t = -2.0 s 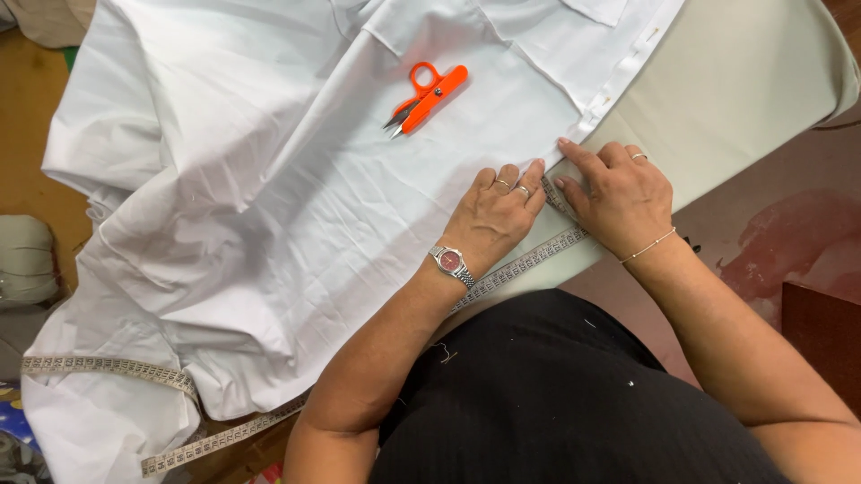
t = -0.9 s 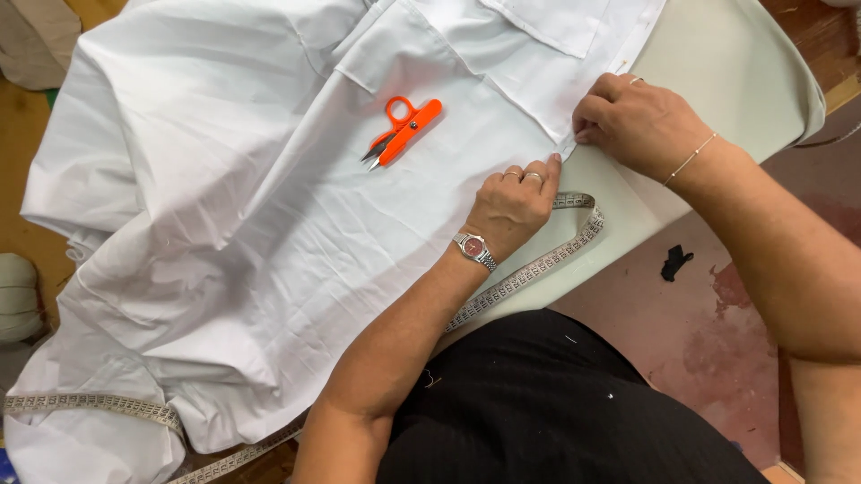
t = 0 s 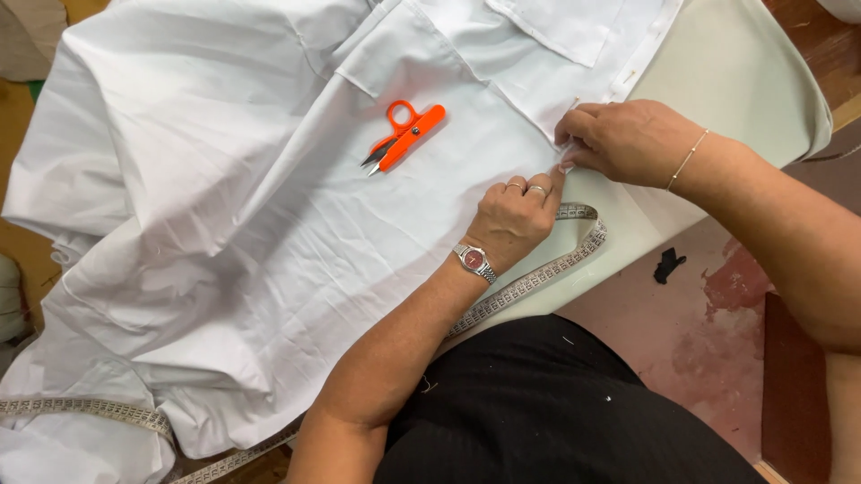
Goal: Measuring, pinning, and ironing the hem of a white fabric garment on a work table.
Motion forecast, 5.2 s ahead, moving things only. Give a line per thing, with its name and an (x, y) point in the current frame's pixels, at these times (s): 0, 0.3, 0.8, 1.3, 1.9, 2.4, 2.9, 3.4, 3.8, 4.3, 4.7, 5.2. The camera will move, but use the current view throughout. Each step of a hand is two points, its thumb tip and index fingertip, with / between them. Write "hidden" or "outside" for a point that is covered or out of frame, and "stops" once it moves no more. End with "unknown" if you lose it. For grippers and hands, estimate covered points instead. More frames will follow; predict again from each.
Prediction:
left hand: (533, 179)/(560, 167) (535, 180)/(557, 174) (531, 181)/(568, 158) (544, 187)/(566, 162) (543, 186)/(567, 160) (544, 187)/(567, 159) (534, 184)/(567, 151) (536, 184)/(565, 152) (537, 188)/(563, 157) (532, 209)/(539, 200) (518, 207)/(544, 185) (529, 209)/(553, 173)
right hand: (567, 158)/(571, 143) (579, 151)/(587, 154) (593, 143)/(596, 140) (582, 158)/(587, 152) (575, 156)/(589, 153) (581, 150)/(588, 143) (622, 98)/(606, 102) (593, 99)/(585, 94) (582, 153)/(589, 149) (585, 152)/(587, 147) (579, 145)/(582, 147) (585, 154)/(587, 148)

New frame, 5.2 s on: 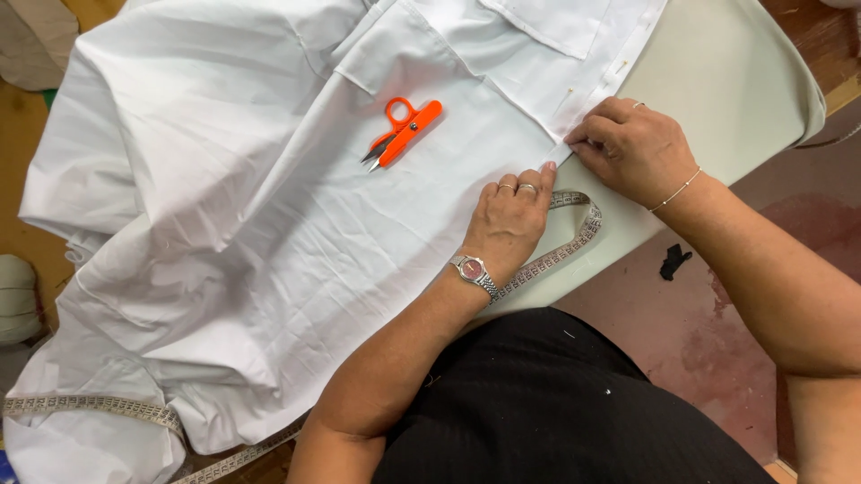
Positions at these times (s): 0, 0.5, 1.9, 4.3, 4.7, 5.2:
measuring tape: (530, 272) (522, 288) (523, 282) (508, 307) stops
purple and white steam iron: hidden hidden hidden (826, 63) (659, 211) (624, 220)
left hand: (527, 202)/(549, 166) (525, 190)/(546, 168) (530, 193)/(547, 177) (520, 206)/(539, 189) (511, 206)/(532, 193) (479, 235)/(493, 237)
right hand: (581, 147)/(582, 140) (558, 221)/(567, 205) (572, 180)/(567, 171) (774, 140)/(819, 139) (659, 219)/(723, 189) (621, 222)/(681, 190)

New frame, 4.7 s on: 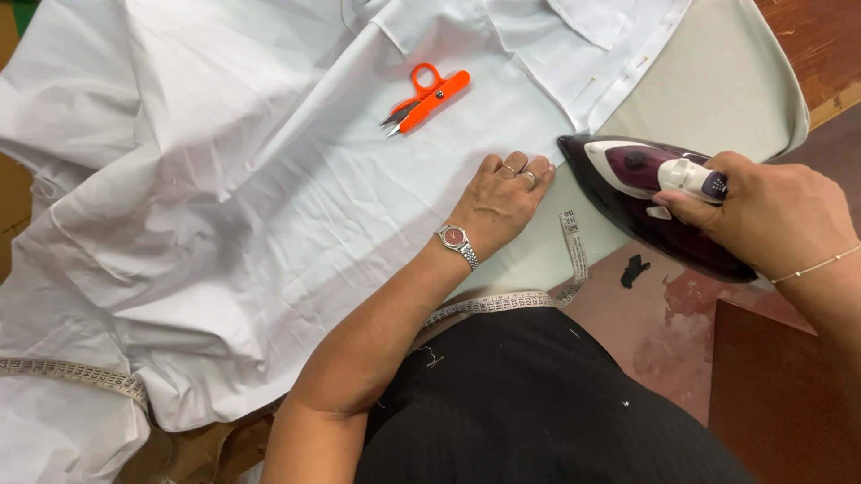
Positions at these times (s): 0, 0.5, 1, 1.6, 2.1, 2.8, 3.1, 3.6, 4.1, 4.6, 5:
white fabric garment: (303, 177) (305, 178) (306, 178) (306, 177) (308, 179) (301, 204) (306, 205) (309, 208) (310, 213) stops
purple and white steam iron: (666, 195) (633, 201) (634, 198) (627, 197) (610, 207) (584, 214) (589, 209) (562, 229) (563, 222) (527, 243) (508, 253)
left hand: (525, 180)/(548, 168) (498, 202)/(511, 205) (458, 241)/(471, 231) (459, 234)/(432, 260) (460, 241)/(432, 267) (434, 268)/(403, 288) (394, 301)/(363, 322) (385, 303)/(356, 325) (384, 298)/(359, 328) (385, 302)/(356, 331) (351, 334)/(318, 354)
right hand: (667, 201)/(726, 177) (633, 201)/(689, 176) (634, 202)/(684, 177) (627, 205)/(671, 175) (614, 225)/(655, 191) (590, 231)/(633, 207) (599, 223)/(632, 201) (575, 253)/(609, 223) (574, 243)/(604, 223) (535, 267)/(580, 234) (521, 274)/(556, 240)

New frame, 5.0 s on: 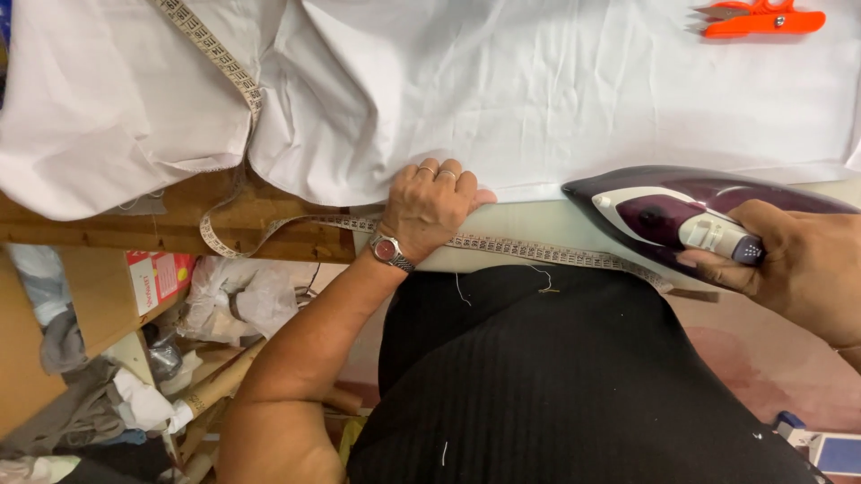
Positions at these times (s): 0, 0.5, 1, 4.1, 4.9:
white fabric garment: (504, 60) (496, 62) (500, 61) (541, 0) (541, 0)
measuring tape: (504, 247) (504, 247) (504, 247) (627, 318) (546, 235)
purple and white steam iron: (693, 226) (696, 228) (653, 221) outside outside
left hand: (502, 199)/(452, 196) (475, 191)/(423, 196) (467, 183)/(417, 193) (707, 396)/(689, 326) (759, 176)/(761, 174)
right hand: (694, 253)/(759, 244) (701, 258)/(744, 248) (646, 252)/(712, 235) outside (775, 217)/(775, 199)

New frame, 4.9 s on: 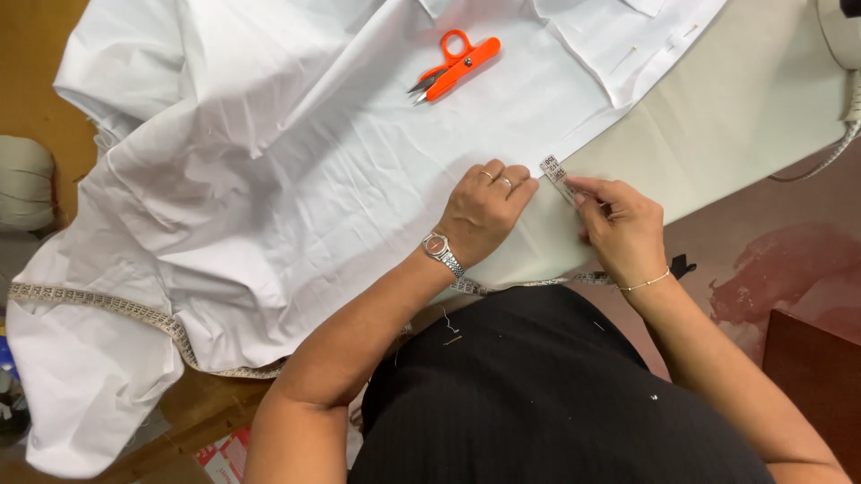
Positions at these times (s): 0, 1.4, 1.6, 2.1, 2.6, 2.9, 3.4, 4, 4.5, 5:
white fabric garment: (330, 155) (330, 158) (331, 160) (347, 154) stops
measuring tape: (471, 286) (491, 289) (491, 290) (493, 289) (324, 359) (238, 357) (233, 295) stops
gray-green pincushion: (24, 183) (24, 183) (24, 183) (24, 183) (24, 183) (24, 183) outside outside outside outside
left hand: (530, 186)/(529, 185) (526, 194)/(534, 188) (524, 194)/(534, 186) (527, 200)/(533, 192) (391, 380)/(380, 376) (70, 483)/outside (40, 193)/outside outside (576, 28)/outside (498, 283)/(498, 267)
right hand: (581, 198)/(570, 186) (557, 206)/(552, 196) (559, 205)/(552, 192) (559, 203)/(551, 193) (533, 212)/(550, 145) (499, 245)/(499, 215) (549, 275)/(546, 245) (605, 317)/(590, 296) (697, 119)/(692, 103) outside

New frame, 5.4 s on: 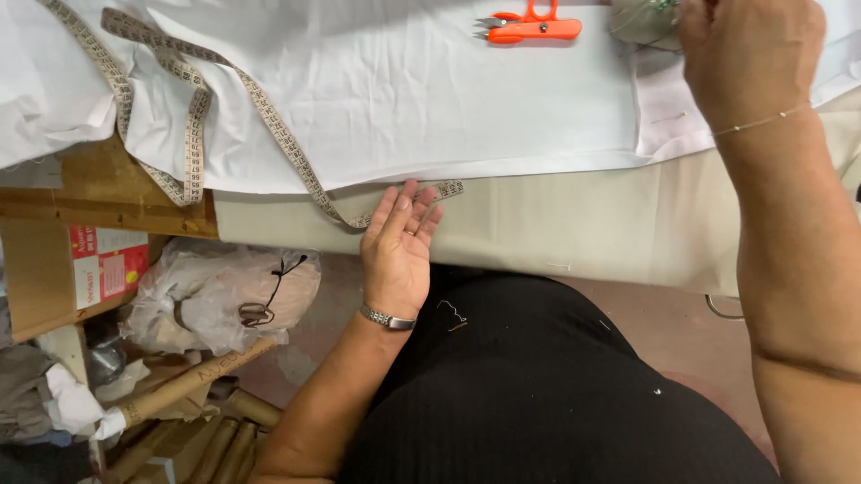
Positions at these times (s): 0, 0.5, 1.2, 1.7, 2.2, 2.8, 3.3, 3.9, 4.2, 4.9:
white fabric garment: (377, 74) (377, 74) (385, 57) (388, 52) (388, 51) (364, 63) (369, 65) (389, 55) (377, 65) (368, 72)
red-headed sewing pin: hidden (550, 152) (570, 162) (564, 160) (568, 162) (555, 163) (544, 157) (544, 157) (544, 157) hidden
yellow-headed sewing pin: (670, 117) (670, 117) (670, 117) (670, 117) (670, 117) (670, 117) (670, 117) (670, 117) (664, 123) (463, 165)
left hand: (403, 203)/(391, 189) (453, 194)/(457, 182) (507, 160)/(501, 185) (535, 156)/(531, 188) (539, 159)/(538, 185) (523, 159)/(528, 183) (411, 160)/(411, 172) (440, 157)/(434, 183) (437, 154)/(432, 192) (440, 160)/(443, 183)
right hand: outside/(722, 25) (569, 152)/(562, 149) (579, 166)/(582, 158) (575, 167)/(583, 162) (572, 169)/(592, 167) (568, 162)/(588, 157) (678, 107)/(671, 87) (699, 86)/(694, 84) (673, 122)/(684, 116) (481, 167)/(478, 164)

